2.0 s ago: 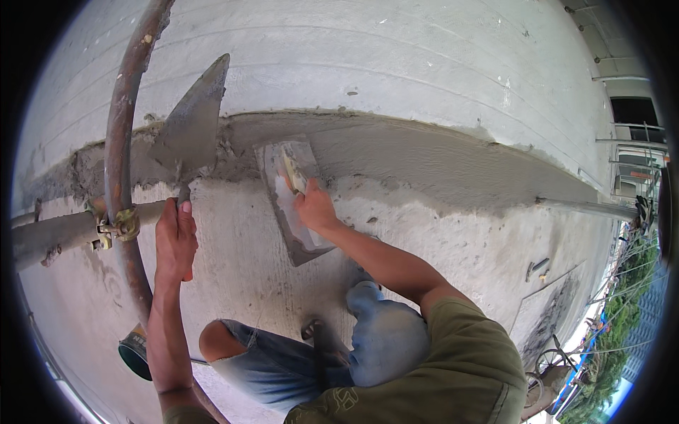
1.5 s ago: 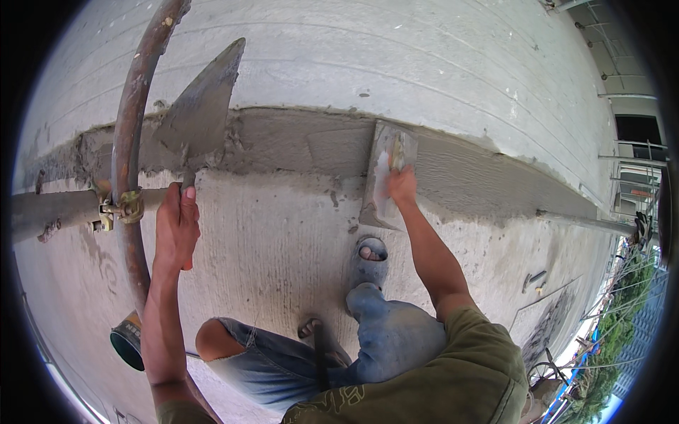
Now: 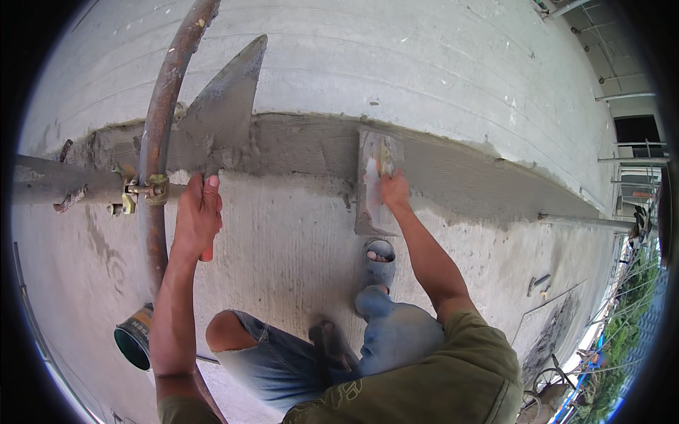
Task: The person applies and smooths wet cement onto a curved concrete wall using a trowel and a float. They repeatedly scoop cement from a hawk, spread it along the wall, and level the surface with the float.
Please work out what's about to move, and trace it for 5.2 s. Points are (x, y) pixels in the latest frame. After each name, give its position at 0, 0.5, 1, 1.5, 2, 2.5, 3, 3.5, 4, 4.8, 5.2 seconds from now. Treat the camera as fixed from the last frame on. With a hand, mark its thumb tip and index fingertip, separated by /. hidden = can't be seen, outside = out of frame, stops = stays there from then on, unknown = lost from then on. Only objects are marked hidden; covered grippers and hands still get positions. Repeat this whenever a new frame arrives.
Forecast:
pointed trowel with orange handle: (220, 121) (209, 122) (205, 124) (207, 126) (207, 118) (220, 121) (250, 205) (196, 158) (208, 146) (225, 140) (224, 138)
rectangular plastering float: (380, 182) (378, 177) (329, 174) (271, 176) (250, 202) (303, 175) (286, 175) (272, 185) (276, 192) (406, 188) (396, 182)
left hand: (213, 172)/(213, 193) (207, 173)/(208, 193) (209, 173)/(207, 195) (213, 177)/(210, 195) (203, 177)/(213, 195) (220, 183)/(214, 200) (244, 264)/(233, 258) (209, 201)/(201, 204) (207, 188)/(200, 194) (215, 201)/(208, 198) (218, 204)/(212, 208)
right hand: (383, 177)/(389, 177) (383, 169)/(389, 172) (333, 165)/(341, 166) (268, 163)/(277, 160) (242, 177)/(250, 173) (311, 162)/(298, 164) (288, 158)/(271, 160) (277, 172)/(261, 177) (280, 179)/(268, 186) (410, 182)/(416, 183) (401, 174)/(407, 178)

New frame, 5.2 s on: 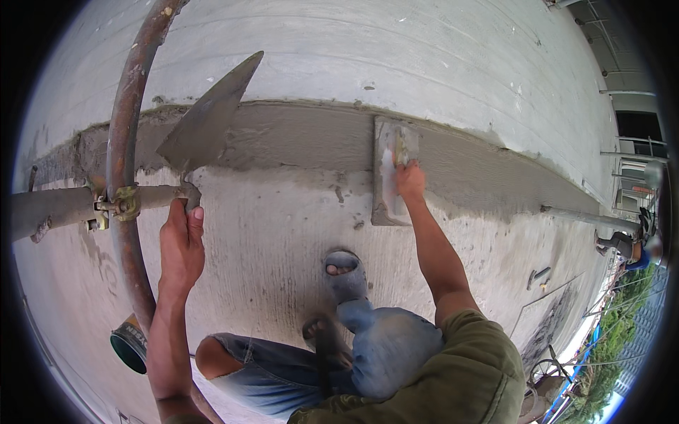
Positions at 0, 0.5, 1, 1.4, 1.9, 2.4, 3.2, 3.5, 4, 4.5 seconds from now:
pointed trowel with orange handle: (202, 132) (189, 130) (182, 132) (194, 131) (197, 127) (192, 127) (183, 129) (194, 128) (198, 127) (193, 124)
rectangular plastering float: (396, 172) (330, 166) (355, 180) (414, 176) (393, 172) (331, 165) (313, 177) (409, 181) (411, 173) (360, 166)
left hand: (198, 208)/(193, 211) (189, 202)/(186, 201) (182, 208)/(184, 209) (189, 207)/(192, 217) (193, 204)/(195, 209) (192, 203)/(190, 205) (181, 210)/(187, 222) (188, 207)/(194, 218) (193, 205)/(196, 218) (193, 200)/(194, 207)
right hand: (401, 164)/(407, 168) (329, 159)/(339, 158) (363, 174)/(372, 173) (423, 168)/(429, 171) (397, 162)/(405, 165) (333, 155)/(343, 155) (323, 171)/(333, 167) (417, 167)/(425, 173) (417, 163)/(424, 168) (361, 161)/(369, 160)

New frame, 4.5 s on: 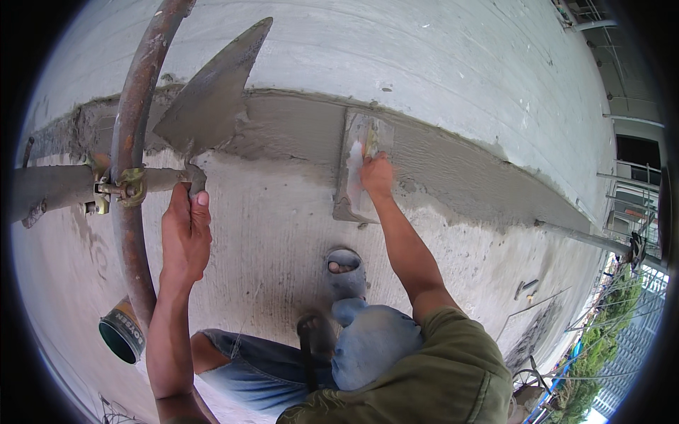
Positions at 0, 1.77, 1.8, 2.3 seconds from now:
pointed trowel with orange handle: (207, 109) (192, 110) (192, 111) (183, 113)
rectangular plastering float: (364, 166) (322, 172) (318, 172) (247, 180)
left hand: (202, 190)/(201, 198) (190, 195)/(196, 201) (190, 194)/(197, 201) (187, 200)/(187, 212)
right hand: (365, 161)/(373, 161) (326, 165)/(337, 155) (321, 165)/(332, 155) (244, 172)/(253, 161)

